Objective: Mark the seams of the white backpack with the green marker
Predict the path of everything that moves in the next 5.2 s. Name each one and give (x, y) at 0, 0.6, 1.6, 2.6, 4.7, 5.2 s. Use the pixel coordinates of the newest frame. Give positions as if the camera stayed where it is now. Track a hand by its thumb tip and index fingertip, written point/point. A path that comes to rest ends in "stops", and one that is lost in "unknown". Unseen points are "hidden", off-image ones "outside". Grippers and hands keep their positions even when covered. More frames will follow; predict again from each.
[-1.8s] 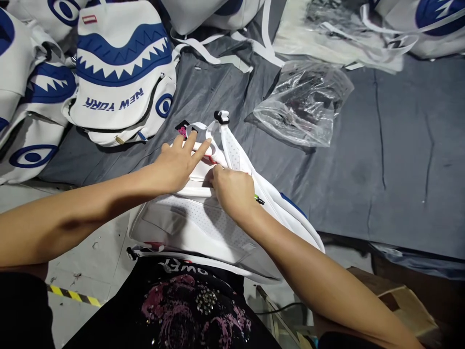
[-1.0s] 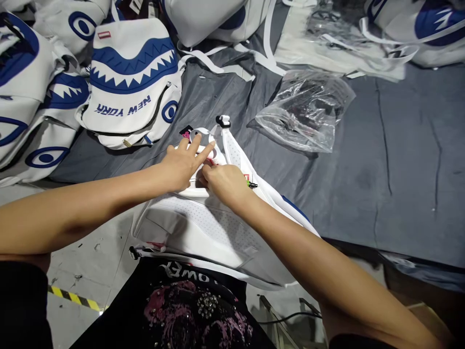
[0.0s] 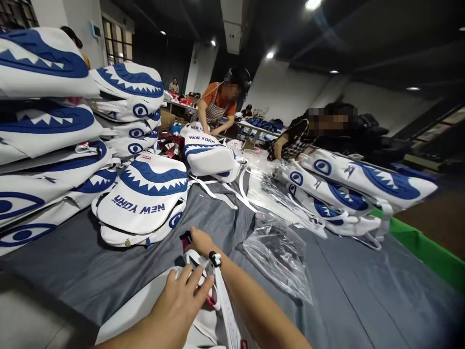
white shark-print backpack: (185, 315) outside outside outside (213, 146) (213, 146)
white shark-print backpack: (144, 197) (144, 197) (144, 197) (144, 197) (143, 193) (135, 213)
green marker: hidden hidden (237, 345) outside hidden hidden
small black and pink tag: (186, 240) (243, 315) hidden hidden hidden hidden
left hand: (194, 319)/(210, 276) (188, 300)/(200, 281) (147, 335)/(151, 301) (147, 341)/(147, 296) (165, 232)/(162, 206) (139, 233)/(152, 226)
right hand: (184, 249)/(189, 235) (253, 303)/(251, 304) (185, 342)/(184, 345) outside unknown

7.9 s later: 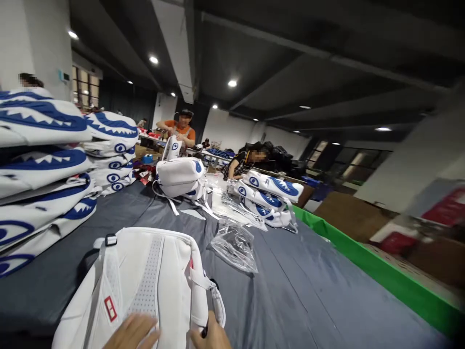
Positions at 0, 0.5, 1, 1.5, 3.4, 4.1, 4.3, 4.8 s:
white shark-print backpack: (142, 296) (141, 302) (144, 277) (139, 299) hidden (150, 279) (153, 286) (149, 317)
green marker: (205, 332) (209, 332) hidden hidden (209, 283) (197, 276) (195, 273) (198, 281)
left hand: (166, 346)/(177, 324) (191, 296)/(184, 283) (182, 289)/(180, 280) (186, 268)/(178, 261) unknown
right hand: (200, 328)/(200, 319) (199, 333)/(201, 322) (198, 335)/(200, 320) (198, 334)/(200, 322) (230, 282)/(208, 273) (188, 288)/(195, 270) (190, 282)/(196, 265) (196, 278)/(199, 267)

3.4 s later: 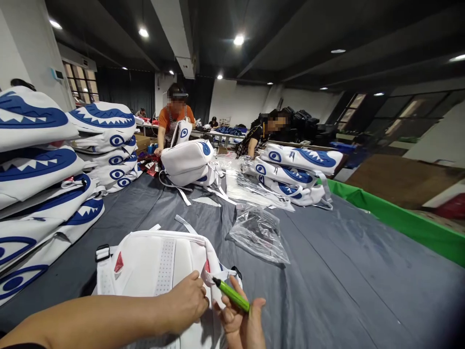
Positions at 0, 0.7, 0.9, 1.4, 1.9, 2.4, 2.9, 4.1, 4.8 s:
white shark-print backpack: hidden (162, 290) (166, 297) (163, 340) (158, 278) (159, 269) (157, 273) (155, 282) (159, 296)
green marker: (232, 294) (216, 285) (214, 281) (218, 291) (235, 313) (223, 315) (224, 311) (225, 293) (222, 291)
right hand: (260, 294)/(230, 279) (207, 297)/(213, 280) (209, 290)/(213, 272) (216, 288)/(218, 274) (228, 301)/(225, 297) (212, 301)/(214, 311) (213, 299)/(215, 310) (211, 287)/(215, 306) (209, 285)/(214, 307)

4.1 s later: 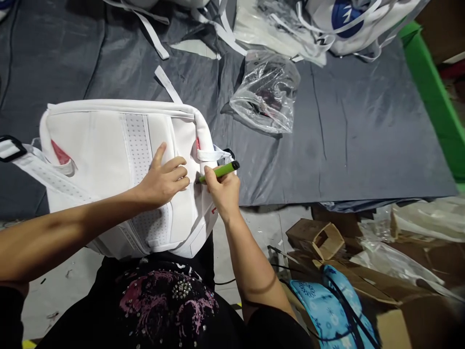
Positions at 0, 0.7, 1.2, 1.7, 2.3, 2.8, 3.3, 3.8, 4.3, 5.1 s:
white shark-print backpack: (131, 174) (142, 184) (148, 188) (86, 263) (167, 233) (176, 197) (183, 189) (170, 209) (171, 221) (174, 214)
green marker: (219, 172) (215, 169) (313, 215) (207, 260) (185, 215) (169, 203) (177, 172) (184, 143) (190, 148) (193, 150)
left hand: (187, 182)/(183, 183) (191, 183)/(185, 184) (185, 184)/(183, 175) (149, 227)/(128, 235) (145, 207)/(151, 204) (149, 183)/(162, 121) (158, 183)/(178, 139) (160, 178)/(165, 132) (155, 173)/(160, 130) (163, 174)/(173, 133)
right hand: (203, 169)/(206, 182) (200, 167)/(205, 183) (286, 196)/(286, 182) (202, 247)/(197, 264) (185, 218)/(168, 214) (167, 206)/(158, 208) unknown

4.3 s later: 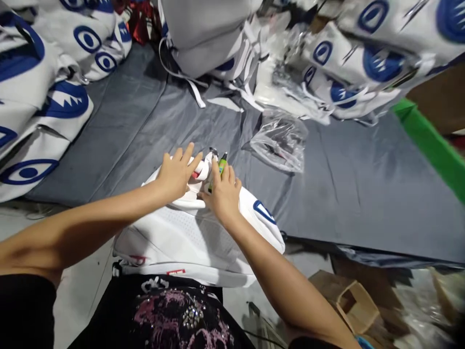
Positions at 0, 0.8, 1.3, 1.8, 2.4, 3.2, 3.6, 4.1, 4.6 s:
white shark-print backpack: (196, 228) (202, 220) (196, 218) (196, 220) (192, 220) (201, 214) (203, 210) (201, 207) (202, 215)
green marker: (220, 169) (226, 170) (212, 192) (209, 200) (202, 198) hidden hidden hidden (199, 201)
left hand: (188, 184)/(201, 152) (195, 186)/(210, 156) (196, 184)/(209, 156) (194, 181)/(208, 157) (194, 179)/(208, 157) (196, 184)/(208, 159) (193, 186)/(209, 159) (191, 187)/(208, 158) (165, 201)/(194, 156)
right hand: (204, 190)/(212, 159) (216, 189)/(216, 161) (211, 197)/(203, 194) (209, 202)/(200, 197) (209, 201)/(203, 199) (208, 201)/(202, 203) (210, 201)/(206, 203) (210, 203)/(205, 204) (203, 205)/(192, 206)

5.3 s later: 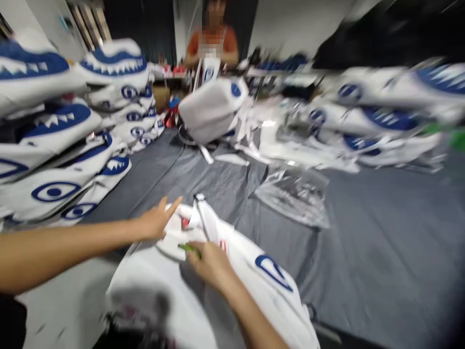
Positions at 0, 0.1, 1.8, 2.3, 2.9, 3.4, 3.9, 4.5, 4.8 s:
white shark-print backpack: (207, 286) (212, 272) (187, 255) (185, 259) (183, 263) (179, 264) (184, 263) (196, 263) (194, 261)
green marker: (191, 250) (193, 239) (177, 235) (176, 233) (175, 231) (197, 213) (193, 207) (181, 235) (180, 238)
left hand: (161, 230)/(180, 195) (164, 228)/(183, 194) (166, 222)/(182, 194) unknown
right hand: (192, 248)/(184, 246) (190, 246)/(185, 240) (173, 234)/(175, 231) unknown

